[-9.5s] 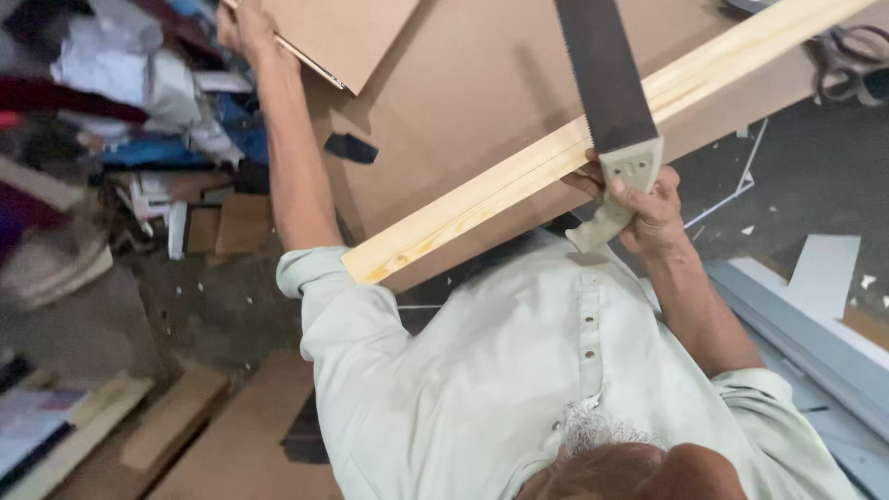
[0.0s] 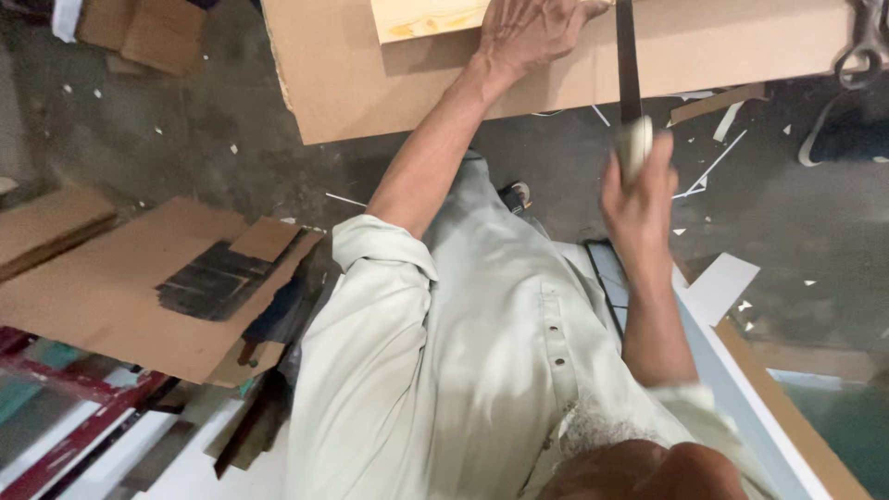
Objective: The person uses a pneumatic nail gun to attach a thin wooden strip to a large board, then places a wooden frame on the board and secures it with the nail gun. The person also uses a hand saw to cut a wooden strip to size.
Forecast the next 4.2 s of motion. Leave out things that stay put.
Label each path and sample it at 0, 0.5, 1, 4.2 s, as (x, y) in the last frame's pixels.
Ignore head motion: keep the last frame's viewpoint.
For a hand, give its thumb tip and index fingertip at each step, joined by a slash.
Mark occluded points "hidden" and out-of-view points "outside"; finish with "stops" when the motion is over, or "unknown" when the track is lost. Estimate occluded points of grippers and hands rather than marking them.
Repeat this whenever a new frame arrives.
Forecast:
hand saw with pale handle: (631, 97) (634, 91) (621, 52) (635, 120)
long pine strip: (611, 4) (606, 1) hidden (481, 9)
left hand: (592, 13)/(592, 14) (598, 5)/(564, 10) unknown
right hand: (619, 149)/(651, 123) (611, 137)/(632, 123) (612, 127)/(634, 117) (618, 162)/(643, 161)

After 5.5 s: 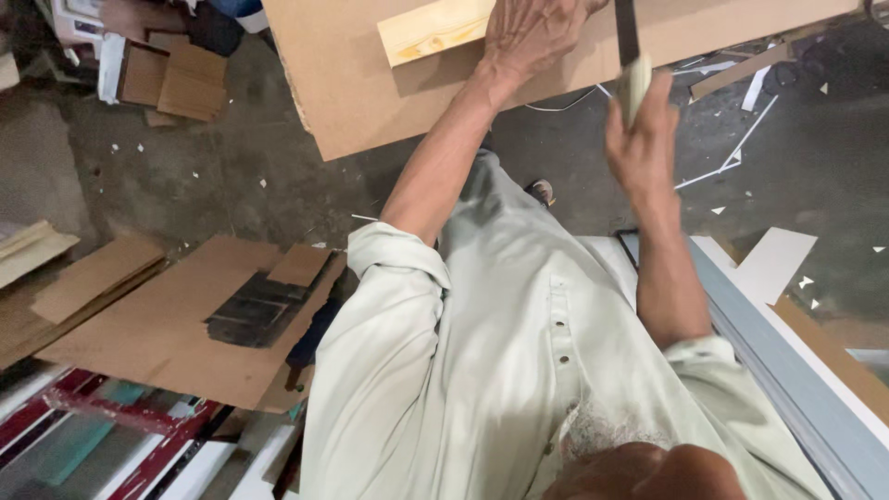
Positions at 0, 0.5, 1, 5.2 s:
hand saw with pale handle: (629, 49) (630, 68) (628, 42) (600, 122)
long pine strip: (472, 19) (532, 11) (598, 2) (708, 5)
right hand: (618, 114)/(652, 93) (617, 112)/(644, 98) (616, 95)/(640, 80) (592, 178)/(608, 177)

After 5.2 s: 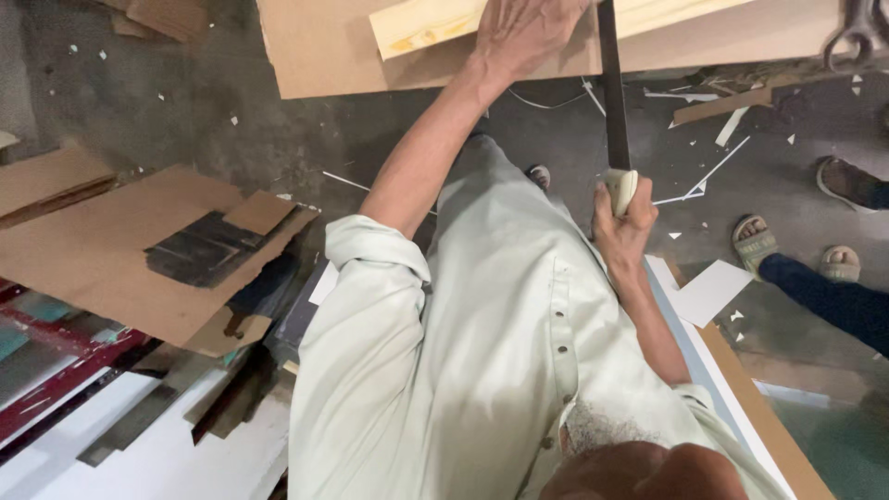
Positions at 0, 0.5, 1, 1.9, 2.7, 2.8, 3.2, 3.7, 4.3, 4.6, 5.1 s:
hand saw with pale handle: (617, 139) (633, 111) outside outside stops
short pine strip piece: hidden hidden hidden (582, 14) (503, 64) (493, 71) (453, 102) (455, 91) (526, 31) (537, 35) (503, 47)
right hand: (602, 190)/(617, 192) (629, 144)/(650, 123) outside (690, 9)/outside (579, 68)/(601, 37) (575, 70)/(596, 41) (555, 129)/(566, 59) (529, 144)/(542, 99) (539, 129)/(553, 86) (554, 147)/(577, 95) outside

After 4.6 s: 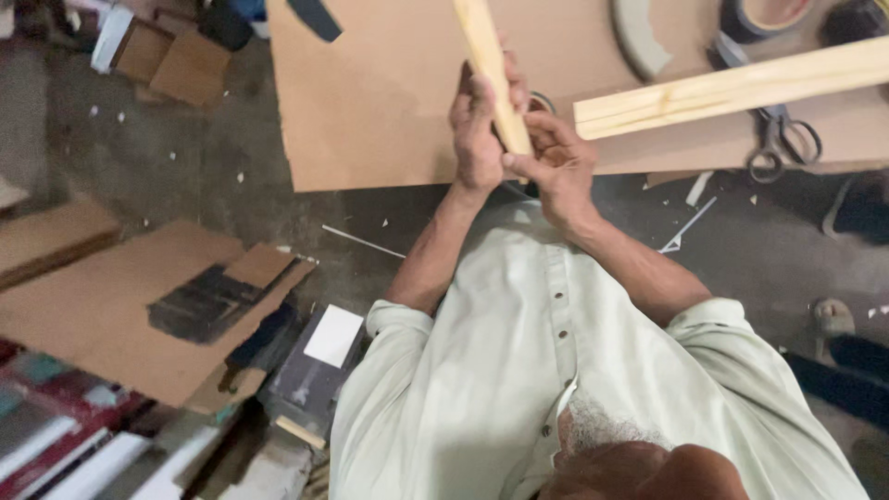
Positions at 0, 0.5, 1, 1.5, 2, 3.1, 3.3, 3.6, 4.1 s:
long pine strip: (736, 87) (736, 87) (742, 57) hidden hidden hidden hidden hidden hidden
short pine strip piece: (492, 69) (462, 77) (513, 108) (550, 163) (511, 177) (525, 191) (525, 190) (526, 189) (521, 177)
yellow pneumatic nail gun: (858, 19) (858, 19) (858, 19) (858, 19) hidden (597, 165) (604, 159) (606, 157) (624, 151)
left hand: (476, 82)/(497, 44) (470, 124)/(484, 81) (523, 161)/(527, 112) (528, 185)/(564, 176) (491, 185)/(533, 188) (507, 199)/(546, 194) (507, 200)/(544, 192) (509, 201)/(547, 193) (500, 185)/(541, 174)
right hand: (518, 162)/(532, 117) (878, 67)/outside (834, 27)/(850, 25) (668, 28)/(666, 36) (730, 96)/(737, 91) (616, 191)/(614, 164) (621, 188)/(619, 161) (617, 188)/(615, 166) (635, 175)/(631, 147)

